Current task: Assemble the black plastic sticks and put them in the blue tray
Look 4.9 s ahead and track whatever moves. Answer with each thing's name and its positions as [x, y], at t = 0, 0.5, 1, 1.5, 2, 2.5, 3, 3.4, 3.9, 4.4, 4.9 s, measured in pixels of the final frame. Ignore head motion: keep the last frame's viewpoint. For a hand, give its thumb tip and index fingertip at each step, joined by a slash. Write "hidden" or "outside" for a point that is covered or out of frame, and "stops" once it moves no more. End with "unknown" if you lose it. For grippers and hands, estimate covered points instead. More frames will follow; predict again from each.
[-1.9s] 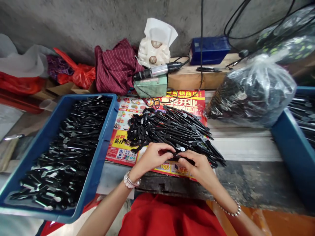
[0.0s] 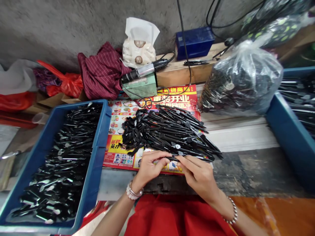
black plastic stick: [173, 159] [168, 160] [74, 107] hidden hidden hidden hidden hidden hidden hidden hidden
black plastic stick: hidden hidden hidden hidden [195, 164] [194, 161] [201, 174] [206, 173] [179, 160] stops
small black plastic clip: hidden hidden hidden hidden hidden hidden hidden [132, 142] [160, 151] [168, 152] [171, 157]
left hand: [169, 159]/[172, 157] [172, 161]/[172, 159] [77, 106]/[80, 106] [119, 133]/[122, 125] [140, 163]/[146, 160] [135, 154]/[138, 152] [140, 149]/[142, 147] [134, 145]/[134, 137] [162, 150]/[161, 147] [171, 153]/[169, 151] [171, 161]/[175, 157]
right hand: [181, 163]/[175, 159] [177, 170]/[172, 166] [209, 169]/[205, 161] [210, 154]/[210, 145] [207, 162]/[204, 156] [194, 163]/[192, 161] [201, 175]/[202, 178] [206, 175]/[204, 177] [183, 165]/[176, 162] [178, 161]/[172, 159] [179, 161]/[174, 163]

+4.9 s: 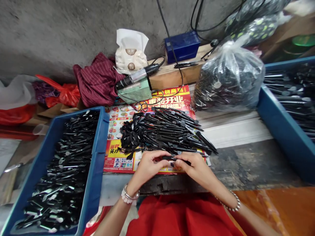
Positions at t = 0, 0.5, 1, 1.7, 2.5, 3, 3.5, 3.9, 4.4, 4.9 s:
black plastic stick: [175, 159] [173, 162] [172, 161] [170, 163] [105, 147] [75, 116] hidden hidden hidden hidden
black plastic stick: hidden hidden hidden hidden hidden hidden [203, 141] [210, 141] [199, 164] [194, 164]
left hand: [168, 161]/[172, 157] [167, 162]/[172, 162] [166, 163]/[172, 161] [167, 165]/[171, 163] [109, 148]/[111, 144] [76, 117]/[78, 113] [119, 148]/[122, 144] [127, 159]/[131, 156] [131, 158]/[133, 154] [126, 155]/[128, 153]
right hand: [177, 161]/[172, 163] [175, 164]/[177, 175] [176, 164]/[175, 173] [180, 167]/[172, 163] unknown

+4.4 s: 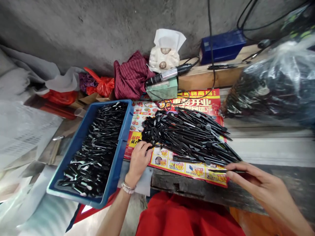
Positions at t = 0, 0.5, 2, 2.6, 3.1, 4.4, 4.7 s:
black plastic stick: [226, 171] [219, 170] [194, 160] [193, 161] [192, 162] [112, 118] [95, 113]
small black plastic clip: [150, 147] [147, 144] [189, 159] [190, 159] [189, 161] hidden hidden
left hand: [150, 149]/[152, 146] [147, 146]/[149, 144] [187, 159]/[193, 159] [187, 159]/[193, 159] [187, 162]/[192, 161] [118, 120]/[119, 117] [97, 115]/[101, 112]
right hand: [229, 173]/[228, 171] [216, 172]/[212, 175] [194, 160]/[198, 172] [196, 163]/[195, 173] [195, 162]/[192, 172] unknown

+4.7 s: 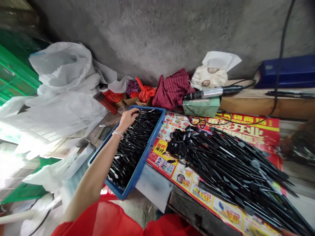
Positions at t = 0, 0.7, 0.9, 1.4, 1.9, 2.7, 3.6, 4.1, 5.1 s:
black plastic stick: hidden [295, 206] outside outside [256, 212] [261, 211] [246, 199] [239, 203] [235, 208]
small black plastic clip: hidden hidden hidden [176, 157] [195, 169] [231, 191] [235, 195] [224, 182] [227, 202]

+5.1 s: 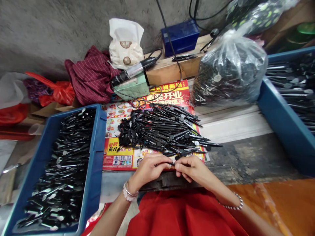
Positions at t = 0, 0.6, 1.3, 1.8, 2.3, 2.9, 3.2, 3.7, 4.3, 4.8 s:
black plastic stick: [176, 164] [172, 164] [99, 173] [26, 219] hidden hidden hidden hidden hidden hidden
black plastic stick: hidden hidden hidden hidden [202, 141] [199, 158] [184, 169] [177, 159] [179, 160] [177, 165]
small black plastic clip: hidden hidden hidden hidden hidden hidden [137, 150] [151, 160] [174, 166] [166, 158]
left hand: [169, 164]/[174, 163] [169, 164]/[174, 163] [99, 175]/[107, 167] [26, 220]/[36, 213] [110, 169]/[114, 164] [118, 154]/[121, 151] [136, 152]/[138, 148] [151, 161]/[155, 159] [177, 172]/[177, 167] [165, 158]/[171, 157]
right hand: [174, 166]/[177, 176] [178, 168]/[173, 163] unknown

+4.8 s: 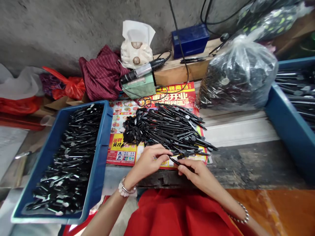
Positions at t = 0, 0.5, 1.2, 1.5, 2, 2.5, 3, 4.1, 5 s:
black plastic stick: [179, 163] [178, 165] [179, 167] [179, 166] [177, 166] [175, 165] [174, 165] [84, 178] hidden
small black plastic clip: [169, 156] [168, 157] [171, 159] [171, 160] [173, 164] [172, 164] [172, 164] hidden hidden
left hand: [168, 156]/[174, 156] [167, 158]/[173, 157] [168, 159]/[174, 157] [169, 160]/[174, 159] [173, 167]/[178, 165] [170, 166]/[174, 165] [172, 166]/[175, 164] [91, 177]/[100, 169] [119, 172]/[125, 168]
right hand: [178, 166]/[177, 174] [181, 163]/[175, 166] [179, 167]/[177, 173] [179, 166]/[176, 172] [177, 164]/[182, 177] [177, 164]/[177, 175] [178, 165]/[177, 174] unknown

